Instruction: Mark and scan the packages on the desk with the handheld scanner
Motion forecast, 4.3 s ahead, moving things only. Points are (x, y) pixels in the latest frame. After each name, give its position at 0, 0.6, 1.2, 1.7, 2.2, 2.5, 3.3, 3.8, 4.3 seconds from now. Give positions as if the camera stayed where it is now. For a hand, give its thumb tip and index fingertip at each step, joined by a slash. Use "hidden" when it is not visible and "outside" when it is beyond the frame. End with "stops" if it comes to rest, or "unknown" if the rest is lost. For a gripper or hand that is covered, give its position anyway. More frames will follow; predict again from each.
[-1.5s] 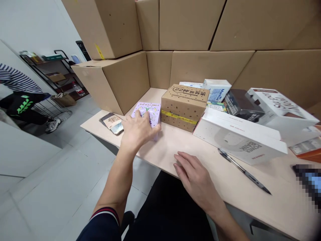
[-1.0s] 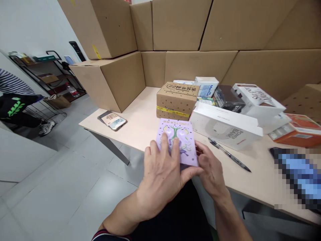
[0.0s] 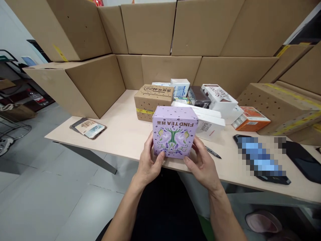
purple patterned tea box: (174, 132) (169, 130) (158, 137) (163, 134) (169, 139) (170, 139) (168, 138) stops
black and clear pen: (212, 152) (212, 152) (212, 152) (212, 152) (212, 152) (198, 143) (236, 121) (207, 122) (206, 122)
left hand: (164, 153)/(154, 132) (161, 149)/(158, 139) (131, 139)/(136, 131) (141, 138)/(141, 129) (147, 153)/(144, 140) (161, 153)/(165, 145) (177, 153)/(177, 146) (187, 151)/(183, 143) (187, 151)/(184, 142)

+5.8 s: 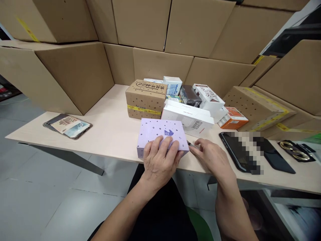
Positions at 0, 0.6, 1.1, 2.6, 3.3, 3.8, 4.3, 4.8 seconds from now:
purple patterned tea box: (162, 137) (161, 137) (161, 137) (157, 137) (156, 137) (156, 138) (161, 137) (141, 139)
black handheld scanner: (240, 151) (238, 149) (230, 154) (189, 146) (189, 146) (190, 146) (240, 154) (234, 151)
left hand: (181, 150)/(178, 142) (181, 147)/(177, 140) (180, 147)/(177, 140) (176, 147)/(173, 135) (177, 147)/(174, 133) (178, 148)/(174, 133) (193, 151)/(177, 137) (160, 152)/(157, 144)
right hand: (190, 146)/(195, 146) (228, 155)/(250, 147) (219, 161)/(245, 150) (183, 159)/(206, 138) (182, 159)/(206, 138) (182, 159)/(207, 137) (224, 159)/(260, 151) (224, 155)/(246, 147)

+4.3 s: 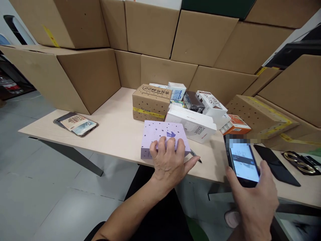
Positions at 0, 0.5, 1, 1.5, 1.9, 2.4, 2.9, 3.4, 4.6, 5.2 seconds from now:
purple patterned tea box: (165, 139) (146, 139) (116, 119) (119, 106) (121, 98) stops
black and clear pen: (194, 155) (194, 155) (194, 155) (194, 155) (194, 155) (194, 155) (194, 155) hidden (193, 145) (244, 149)
black handheld scanner: (243, 161) (237, 159) (237, 154) (239, 156) stops
flat white power bank box: (191, 126) (191, 126) (191, 126) (191, 126) (191, 126) (191, 128) (159, 148) (162, 141) (167, 146) (172, 148)
left hand: (196, 155)/(181, 141) (163, 154)/(160, 146) (114, 129)/(114, 119) unknown
right hand: (226, 165)/(263, 160) (226, 162)/(249, 156) (230, 155)/(245, 150) (221, 156)/(225, 150) (215, 150)/(220, 143) (208, 152)/(216, 136) (184, 159)/(186, 147) (182, 155)/(189, 142) (194, 151)/(196, 155) (213, 140)/(218, 141)

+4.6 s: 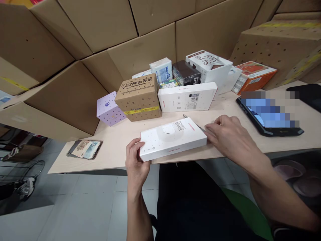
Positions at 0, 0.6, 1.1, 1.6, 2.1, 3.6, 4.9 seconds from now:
black and clear pen: (200, 128) (266, 118) (190, 123) (186, 125) (186, 125) (211, 124) (211, 124)
black handheld scanner: (268, 115) (268, 115) (268, 115) (268, 115) (268, 115) (255, 108) (179, 138)
left hand: (148, 152)/(145, 144) (143, 152)/(151, 149) (160, 147)/(167, 146) (160, 147)/(167, 146) (161, 147)/(167, 146) (160, 146)/(167, 145) (163, 145)/(167, 143)
right hand: (205, 132)/(209, 134) (220, 114)/(228, 113) (171, 128)/(173, 131) (169, 131)/(172, 134) (170, 132)/(173, 135) (232, 117)/(249, 102) (180, 153)/(187, 136)

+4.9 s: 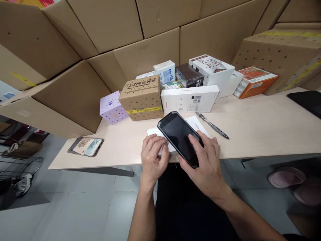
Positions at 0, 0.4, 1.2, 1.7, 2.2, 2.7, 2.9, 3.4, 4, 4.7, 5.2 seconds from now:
black handheld scanner: (181, 138) (180, 137) (180, 137) (180, 138) (199, 136) (259, 120) (253, 119) (259, 118) (259, 117) (260, 117) (267, 121)
flat white power bank box: (176, 137) (175, 137) (175, 136) (175, 136) (172, 138) (178, 136) (170, 145) (78, 102) (109, 96) stops
brown carton with yellow tape: (142, 98) (142, 98) (142, 98) (142, 98) (142, 98) (142, 98) (142, 98) (142, 98) (142, 98) (142, 105) (140, 129)
left hand: (164, 145)/(169, 142) (163, 147)/(166, 135) (163, 147)/(168, 134) (164, 147)/(167, 135) (165, 147)/(165, 139) (167, 153)/(159, 132) (150, 169)/(148, 147) (90, 120)/(65, 115) (130, 111)/(118, 98) (153, 101)/(138, 94) (163, 159)/(153, 150)
right hand: (181, 153)/(189, 136) (180, 152)/(188, 134) (180, 152)/(189, 132) (179, 152)/(190, 132) (195, 149)/(216, 127) (250, 127)/(279, 112) (243, 126)/(268, 113) (251, 127)/(275, 107) (252, 126)/(269, 113) (254, 125)/(267, 115) (212, 147)/(215, 128)

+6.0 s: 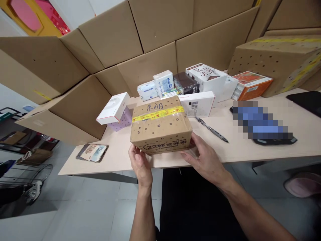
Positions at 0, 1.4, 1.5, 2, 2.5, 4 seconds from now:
black and clear pen: (212, 130) (212, 130) (212, 130) (212, 130) (212, 129) (191, 91)
brown carton with yellow tape: (160, 125) (163, 127) (163, 129) (167, 136) (165, 133) (166, 130)
left hand: (137, 153)/(137, 141) (130, 163)/(134, 149) (134, 165)/(135, 152) (148, 166)/(134, 154) (152, 162)/(135, 152) (184, 142)/(170, 125)
right hand: (181, 151)/(184, 131) (204, 157)/(194, 136) (207, 158)/(194, 137) (203, 144)/(194, 133) (214, 134)/(218, 126) (163, 108)/(169, 115)

